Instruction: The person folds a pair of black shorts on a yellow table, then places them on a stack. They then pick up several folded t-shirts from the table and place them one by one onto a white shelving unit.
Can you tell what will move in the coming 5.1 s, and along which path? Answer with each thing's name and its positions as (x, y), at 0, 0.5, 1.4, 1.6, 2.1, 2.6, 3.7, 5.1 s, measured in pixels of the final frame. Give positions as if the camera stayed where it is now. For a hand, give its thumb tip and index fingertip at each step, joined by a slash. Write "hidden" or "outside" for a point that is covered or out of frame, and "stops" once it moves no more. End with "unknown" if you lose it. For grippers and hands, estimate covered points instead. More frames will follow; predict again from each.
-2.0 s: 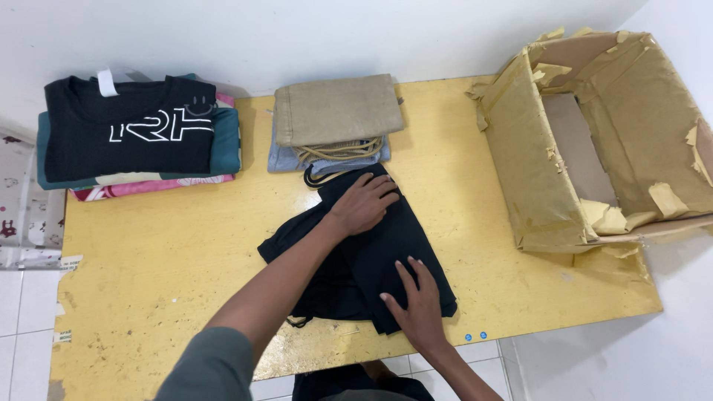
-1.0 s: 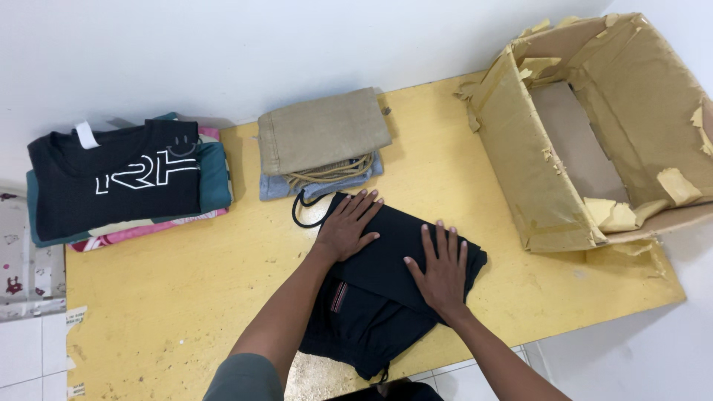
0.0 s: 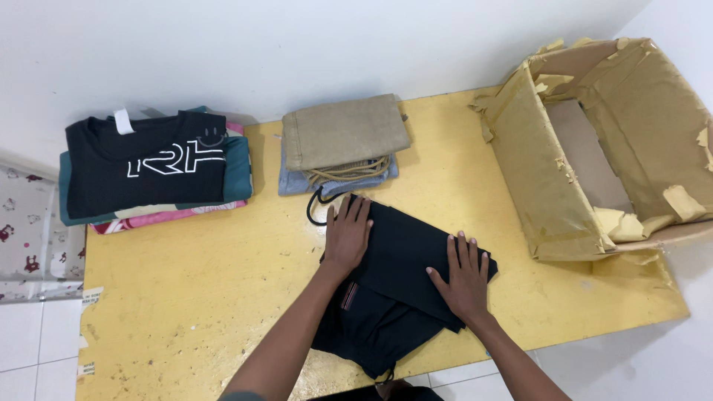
black shorts: (396, 281) (397, 282) (443, 264) (462, 257) (451, 240) (451, 244) (399, 266) (426, 241)
left hand: (369, 223)/(366, 199) (358, 202)/(356, 198) (403, 274)/(407, 259) (451, 292)/(447, 254) (416, 293)/(431, 240) (447, 292)/(451, 252) (360, 207)/(352, 204) (354, 224)/(348, 238)
right hand: (429, 269)/(453, 236) (434, 274)/(457, 240) (481, 237)/(478, 231) (510, 241)/(506, 238) (499, 235)/(500, 224) (501, 235)/(499, 214) (386, 304)/(388, 256) (470, 199)/(478, 204)

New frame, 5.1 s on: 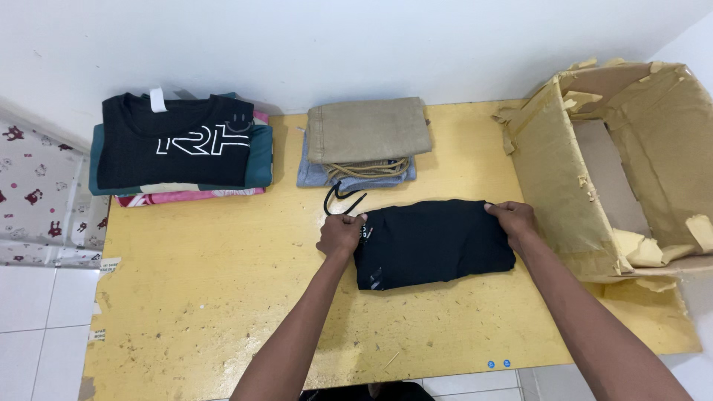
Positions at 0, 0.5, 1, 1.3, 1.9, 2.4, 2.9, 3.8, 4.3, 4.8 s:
black shorts: (435, 244) (434, 243) (430, 248) (426, 245) (426, 247) (428, 251) (433, 255) (434, 210) (385, 132) (398, 118)
left hand: (365, 217)/(357, 231) (367, 218)/(358, 223) (363, 220)/(353, 233) (358, 208)/(348, 213) (414, 273)/(406, 230) (400, 263)/(398, 228) (382, 257)/(348, 253) (376, 214)/(380, 206) (327, 129)/(331, 133) (336, 126)/(342, 130)
right hand: (485, 208)/(492, 215) (490, 204)/(486, 218) (482, 209)/(487, 219) (477, 205)/(493, 198) (462, 236)/(471, 208) (460, 240)/(467, 214) (485, 256)/(514, 248) (491, 209)/(483, 205) (440, 110)/(441, 111) (453, 89)/(452, 87)

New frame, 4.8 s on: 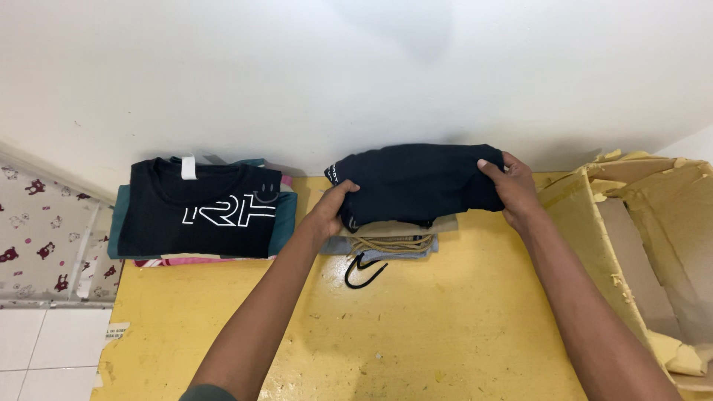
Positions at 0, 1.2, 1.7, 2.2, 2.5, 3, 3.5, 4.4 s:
black shorts: (419, 184) (391, 194) (390, 197) (388, 196) (387, 198) (400, 202) stops
left hand: (357, 188)/(361, 189) (373, 202)/(358, 171) (375, 203)/(358, 173) (374, 197)/(369, 173) (369, 202)/(359, 175) (380, 230)/(354, 197) (375, 314)/(335, 270) outside/(209, 353)
right hand: (478, 165)/(475, 160) (418, 194)/(431, 167) (419, 194)/(426, 170) (392, 196)/(396, 175) (412, 202)/(419, 178) (453, 227)/(467, 199) (458, 299)/(465, 264) (339, 367)/(350, 321)

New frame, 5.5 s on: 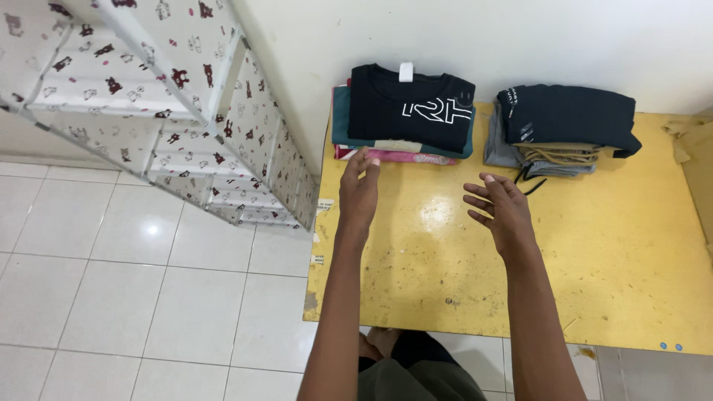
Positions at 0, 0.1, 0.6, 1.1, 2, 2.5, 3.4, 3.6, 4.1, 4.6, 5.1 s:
black t-shirt with white letters: (410, 109) (410, 109) (408, 112) (404, 118) (427, 101) (416, 134) (306, 253) (308, 264) (275, 289) (155, 293) (78, 298)
left hand: (378, 160)/(365, 148) (380, 149)/(364, 138) (369, 111)/(351, 112) (359, 107)/(352, 115) (365, 84)/(360, 86) (345, 120)/(339, 116) (208, 247)/(213, 229) (201, 265)/(201, 226) (162, 302)/(160, 258) (37, 305)/(42, 264) outside
right hand: (489, 178)/(481, 177) (487, 166)/(482, 165) (459, 122)/(462, 125) (454, 118)/(457, 126) (491, 105)/(492, 106) (490, 128)/(489, 128) (383, 256)/(402, 211) (392, 256)/(391, 234) (356, 256)/(358, 242) (232, 262)/(236, 250) (156, 274)/(169, 259)

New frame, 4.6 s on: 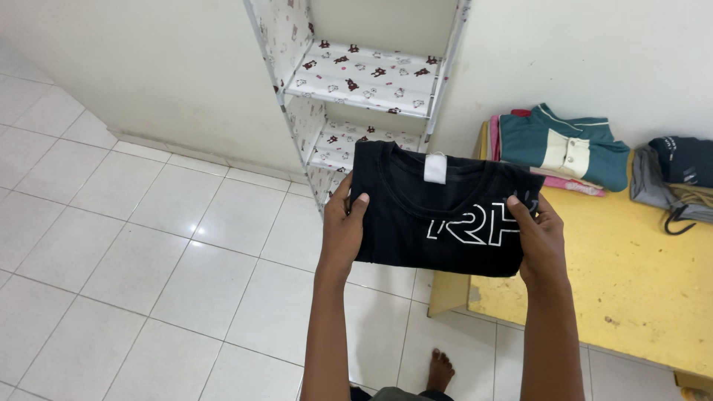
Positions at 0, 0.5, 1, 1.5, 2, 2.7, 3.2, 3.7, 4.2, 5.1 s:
black t-shirt with white letters: (442, 212) (377, 203) (360, 159) (328, 106) (336, 68) (357, 57) (350, 54) (357, 59) (353, 54) (359, 62)
left hand: (365, 197)/(357, 171) (303, 185)/(302, 158) (289, 149)/(286, 126) (275, 108)/(285, 67) (295, 59)/(302, 36) (320, 47)/(324, 34) (341, 46)/(342, 30) (350, 64)/(353, 47) (338, 95)/(346, 58) (351, 68)/(333, 41)
right hand: (511, 200)/(509, 193) (448, 197)/(449, 190) (423, 148)/(437, 131) (381, 99)/(377, 76) (389, 66)/(391, 51) (406, 51)/(407, 40) (365, 52)/(379, 35) (374, 63)/(401, 45) (368, 99)/(376, 57) (381, 57)/(411, 42)

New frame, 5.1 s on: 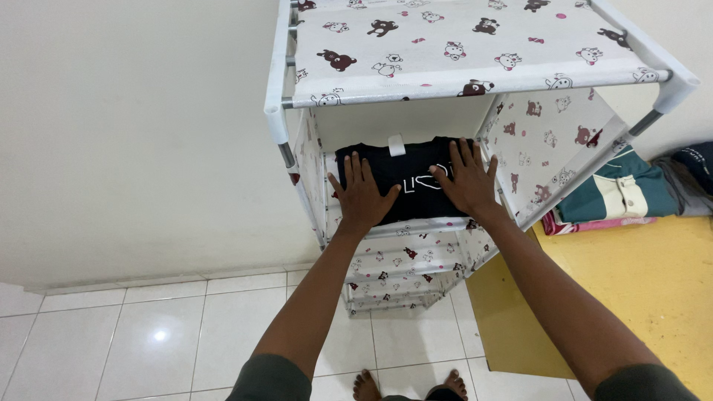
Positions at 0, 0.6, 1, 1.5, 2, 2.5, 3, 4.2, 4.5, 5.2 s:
teal and cream polo shirt: (616, 189) (616, 189) (616, 189) (616, 189) (616, 189) (616, 189) (616, 189) (591, 182) (579, 182) (589, 182)
left hand: (396, 188)/(360, 160) (404, 170)/(374, 150) (486, 204)/(481, 203) (677, 293)/(665, 264) outside outside outside/(705, 213) (554, 183)/(519, 183) (544, 182)/(520, 189) (551, 177)/(528, 190)
right hand: (432, 170)/(456, 143) (458, 166)/(469, 155) (544, 214)/(528, 219) outside outside outside outside (645, 175)/(644, 163) (630, 176)/(627, 175) (637, 170)/(635, 172)

